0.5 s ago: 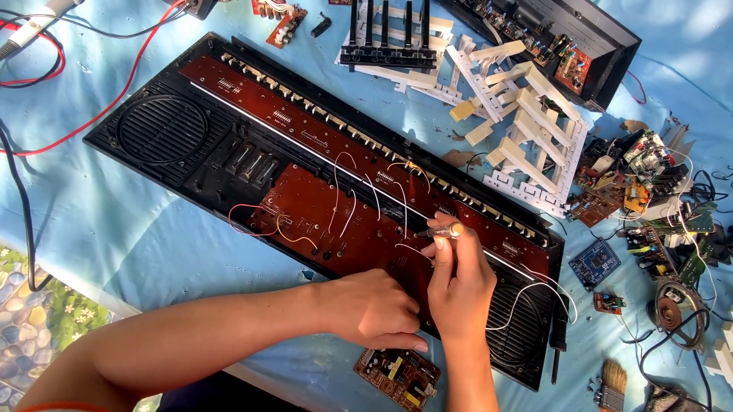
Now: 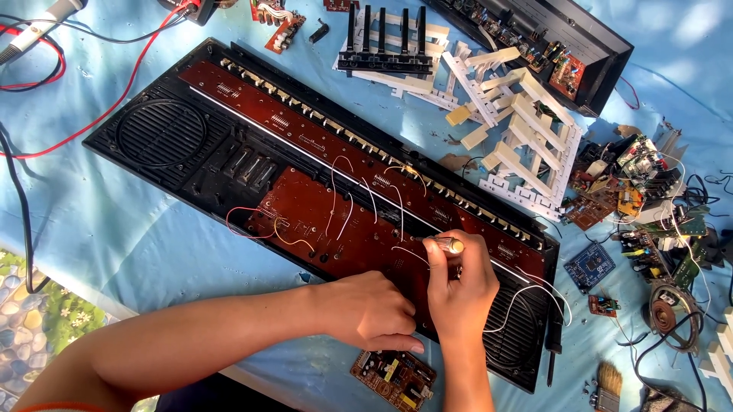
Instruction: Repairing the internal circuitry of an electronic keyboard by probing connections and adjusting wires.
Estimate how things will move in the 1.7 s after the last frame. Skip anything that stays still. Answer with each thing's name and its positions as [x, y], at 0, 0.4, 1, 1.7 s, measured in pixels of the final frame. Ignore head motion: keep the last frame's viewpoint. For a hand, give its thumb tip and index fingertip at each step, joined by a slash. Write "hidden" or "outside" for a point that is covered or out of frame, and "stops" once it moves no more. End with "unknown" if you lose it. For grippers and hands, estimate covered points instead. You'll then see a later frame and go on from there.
small screwdriver with yellow cap: [443, 244] [444, 240] [439, 239] [438, 265]
right hand: [433, 244]/[440, 242] [441, 247]/[431, 248] [432, 246]/[432, 244] [429, 267]/[429, 254]

